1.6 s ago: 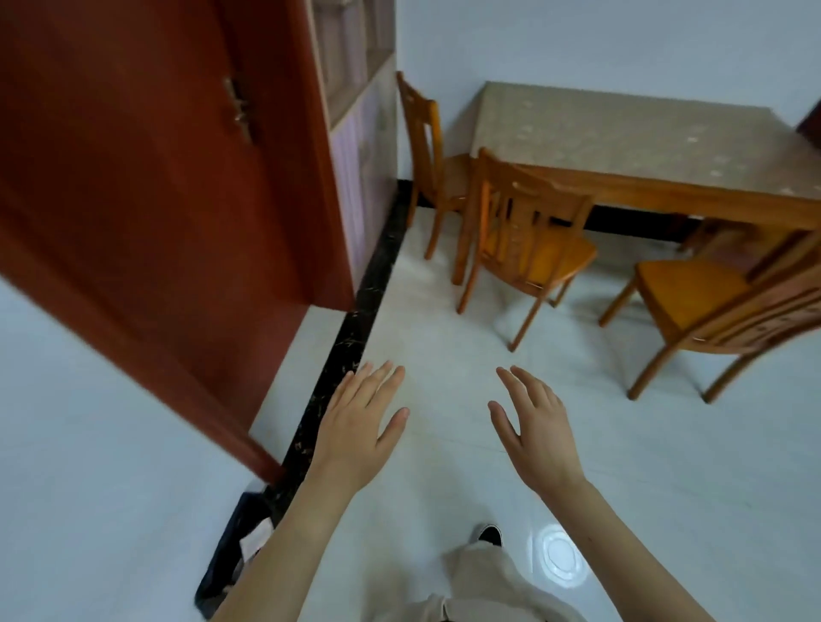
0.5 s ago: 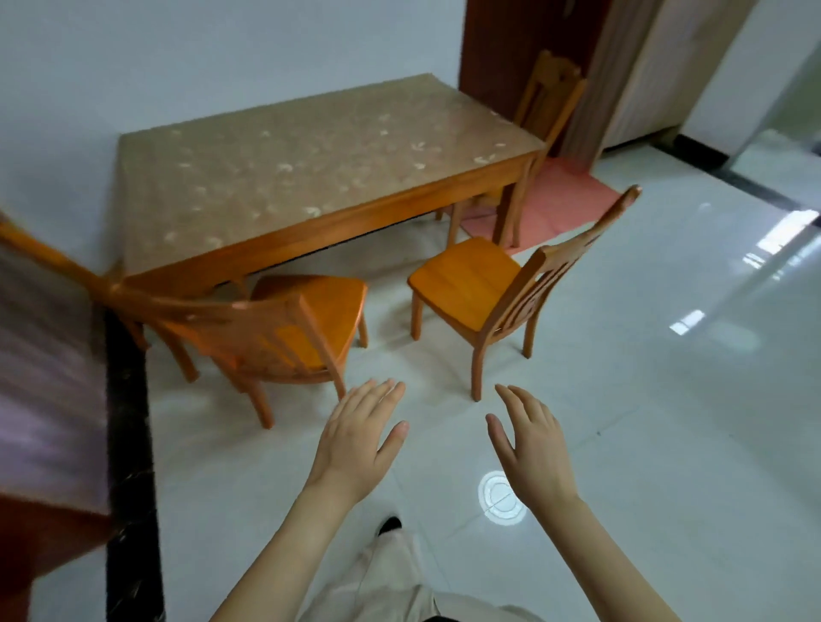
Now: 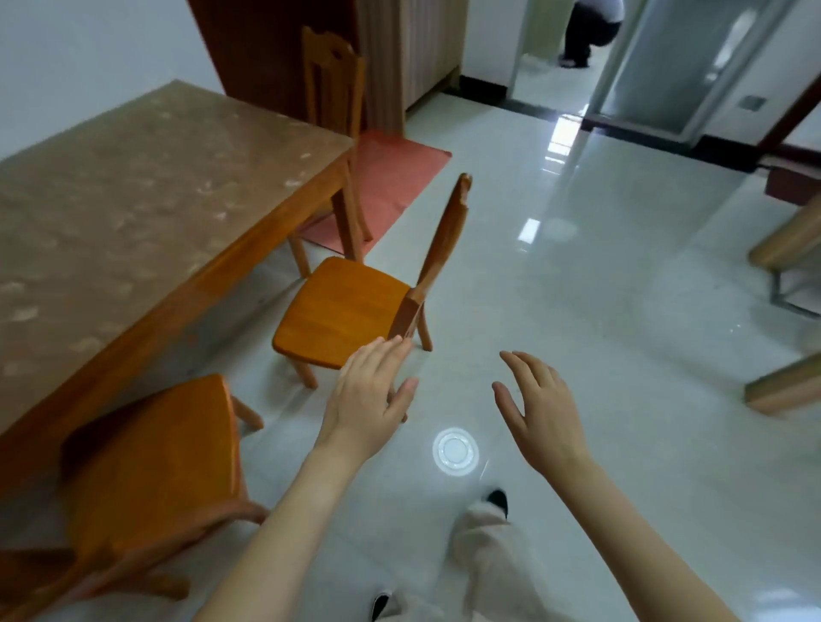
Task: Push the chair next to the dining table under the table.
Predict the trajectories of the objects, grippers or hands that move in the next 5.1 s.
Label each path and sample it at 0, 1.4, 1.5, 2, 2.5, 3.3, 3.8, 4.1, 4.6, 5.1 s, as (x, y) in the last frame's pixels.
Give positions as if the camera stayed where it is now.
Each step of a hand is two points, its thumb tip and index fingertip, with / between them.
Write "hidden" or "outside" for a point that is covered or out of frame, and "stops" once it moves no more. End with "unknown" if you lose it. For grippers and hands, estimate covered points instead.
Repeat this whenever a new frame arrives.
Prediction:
wooden dining chair: (378, 305) (376, 303) (379, 305) (382, 301) (378, 290) (347, 270) (328, 262) (318, 256) (306, 246) (303, 234)
left hand: (417, 373)/(410, 342) (455, 219)/(431, 216) (461, 225)/(436, 227) (457, 230)/(443, 248) (445, 220)/(430, 240) (387, 213)/(375, 226) (345, 207)/(336, 221) (324, 205)/(314, 218) (301, 192)/(291, 205) (296, 186)/(286, 198)
right hand: (499, 383)/(504, 359) (467, 210)/(448, 209) (469, 210)/(454, 211) (465, 214)/(456, 215) (455, 202)/(444, 208) (406, 196)/(401, 195) (370, 193)/(367, 196) (350, 188)/(348, 192) (328, 180)/(326, 180) (321, 171)/(320, 176)

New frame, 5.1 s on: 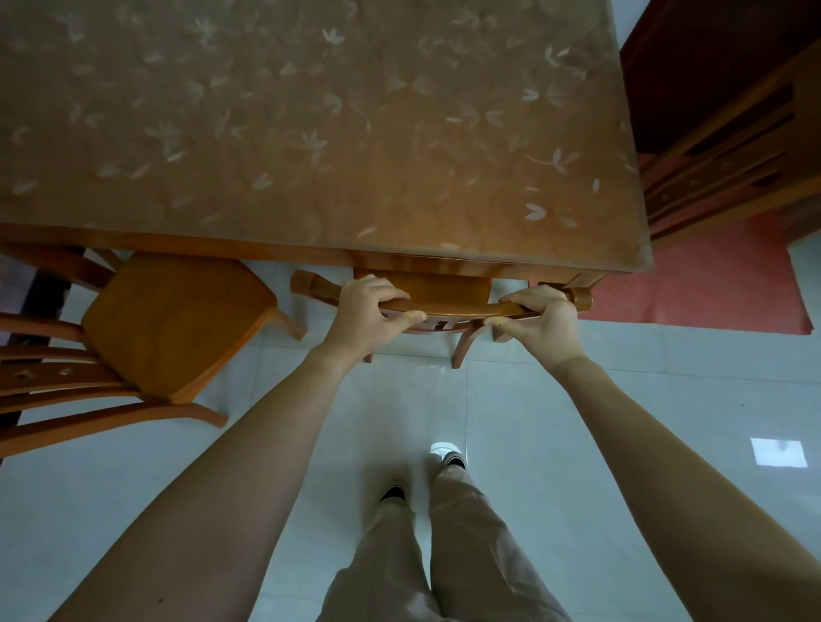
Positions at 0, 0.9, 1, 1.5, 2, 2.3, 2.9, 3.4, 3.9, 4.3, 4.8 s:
wooden dining chair: (439, 304) (436, 292) (434, 292) (434, 287) (434, 297) (435, 304) (435, 303) (418, 289) stops
left hand: (426, 310)/(411, 297) (422, 286)/(408, 275) (421, 285)/(408, 276) (419, 289)/(406, 278) (417, 310)/(403, 299) (419, 324)/(406, 314) (417, 332)/(405, 311) (427, 444)/(410, 382) (282, 562)/(253, 510) outside outside
right hand: (488, 320)/(499, 306) (483, 295)/(499, 280) (483, 295)/(498, 279) (485, 296)/(494, 284) (483, 316)/(495, 303) (483, 331)/(496, 322) (488, 339)/(497, 320) (490, 441)/(498, 383) (354, 499)/(349, 438) outside/(110, 595) outside

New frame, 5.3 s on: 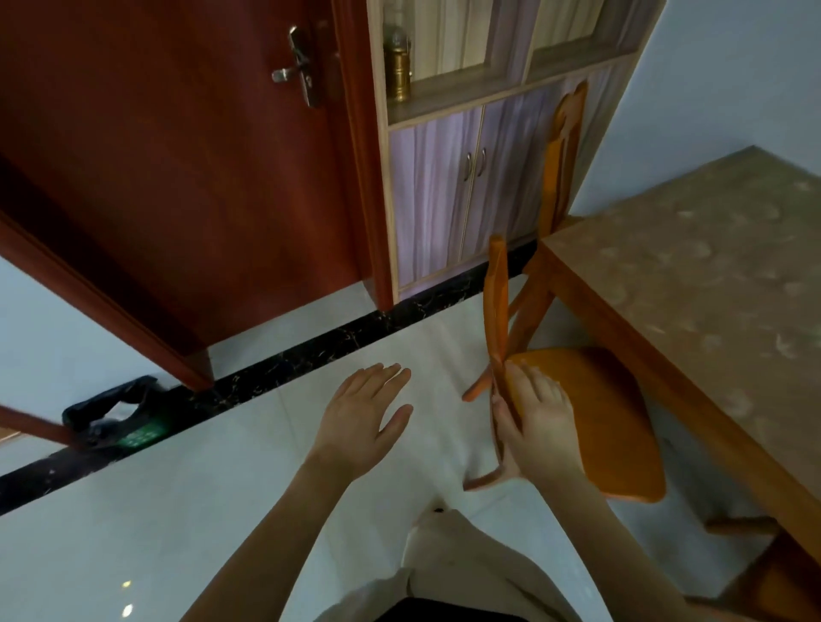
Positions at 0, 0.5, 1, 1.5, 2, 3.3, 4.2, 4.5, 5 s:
wooden dining chair: (558, 404) (558, 404) (541, 406) (539, 410) (554, 419) (601, 452) (624, 451) (626, 446) (634, 436)
left hand: (408, 404)/(406, 375) (471, 275)/(479, 259) (476, 293)/(508, 285) (486, 308)/(498, 306) (502, 325)/(513, 327) (606, 409)/(614, 396) (692, 400)/(679, 388) (694, 384)/(682, 372) (691, 374)/(682, 362)
right hand: (499, 394)/(507, 369) (515, 295)/(533, 283) (486, 310)/(515, 328) (487, 332)/(499, 354) (506, 346)/(521, 366) (645, 466)/(665, 468) (727, 450)/(745, 453) (727, 428)/(746, 434) (719, 416)/(735, 423)

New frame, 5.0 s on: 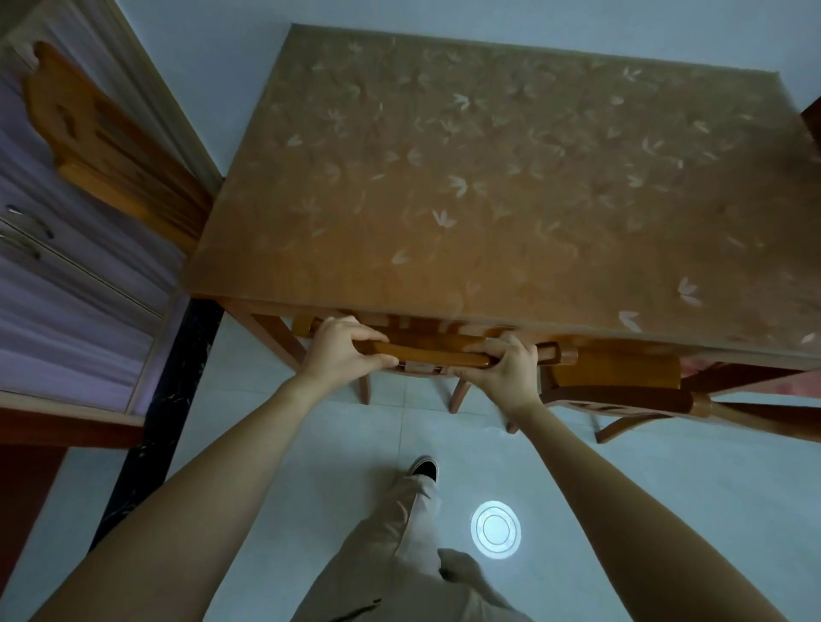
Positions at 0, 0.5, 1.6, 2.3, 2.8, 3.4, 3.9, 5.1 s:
wooden dining chair: (426, 351) (424, 356) (422, 370) (403, 385) stops
left hand: (401, 357)/(389, 338) (400, 374)/(387, 354) (388, 404)/(379, 380) (393, 388)/(395, 346) (326, 535)/(328, 482) outside/(40, 576) outside outside
right hand: (447, 366)/(460, 351) (447, 376)/(459, 360) (442, 410)/(456, 392) (452, 400)/(464, 356) (390, 544)/(398, 485) (135, 594)/(157, 517) outside outside/(15, 121)

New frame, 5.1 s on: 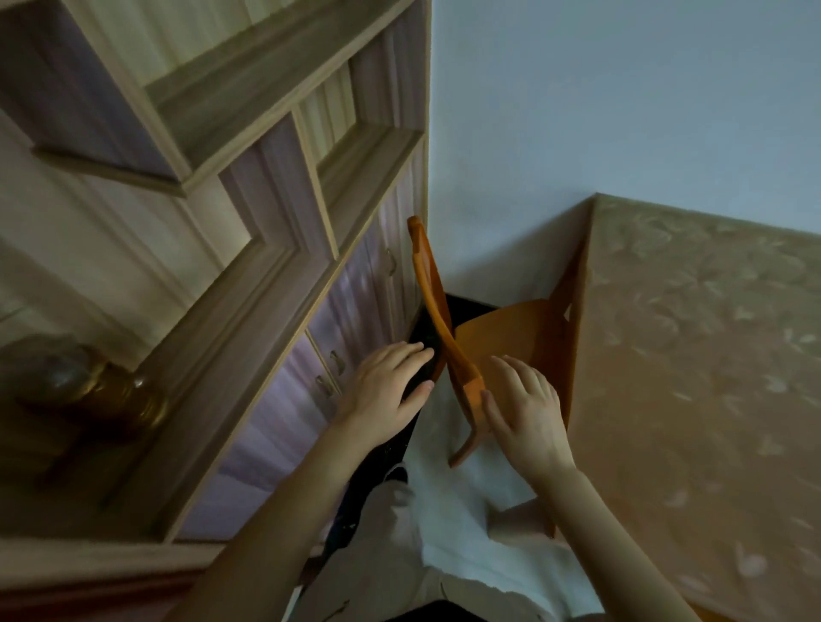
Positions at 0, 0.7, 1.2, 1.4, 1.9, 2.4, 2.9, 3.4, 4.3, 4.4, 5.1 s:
wooden dining chair: (481, 340) (465, 314) (467, 315) (468, 315) (467, 306) (489, 313) (495, 307) (499, 295) (508, 280) stops
left hand: (430, 377)/(429, 348) (436, 291)/(415, 254) (433, 306)/(413, 269) (434, 307)/(414, 271) (435, 293)/(421, 255) (459, 288)/(449, 248) (465, 288)/(460, 247) (469, 267)/(469, 229) (488, 239)/(491, 206) stops
right hand: (488, 390)/(493, 361) (438, 334)/(452, 311) (446, 353)/(450, 326) (446, 354)/(451, 330) (446, 336)/(452, 316) (461, 333)/(470, 311) (460, 327)/(472, 304) (461, 300)/(475, 283) (473, 270)/(490, 256) stops

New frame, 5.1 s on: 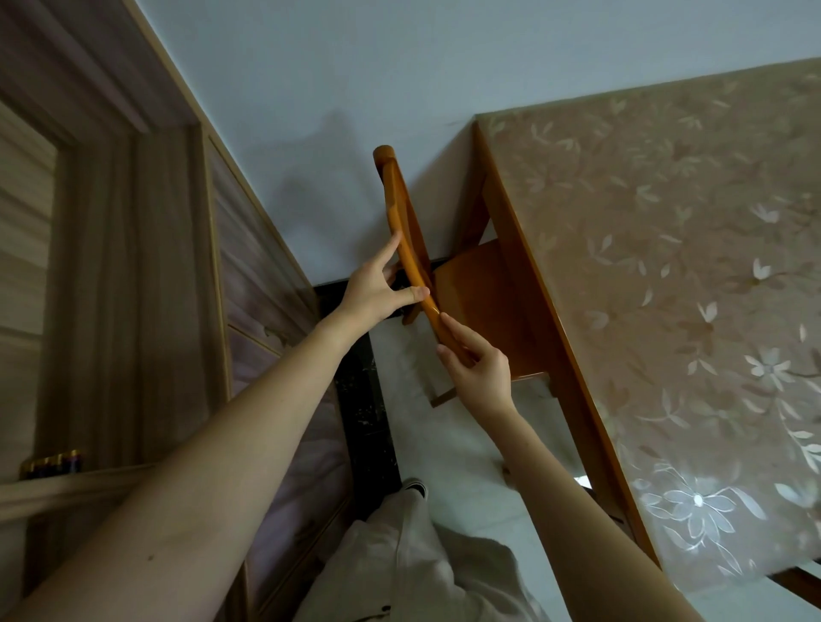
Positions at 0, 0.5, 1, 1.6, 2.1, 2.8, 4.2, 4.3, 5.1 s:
left hand: (430, 291)/(398, 233) (444, 308)/(434, 260) (637, 550)/(634, 493) outside outside outside outside outside outside
right hand: (438, 347)/(445, 315) (489, 370)/(496, 336) (737, 610)/(737, 553) outside outside unknown

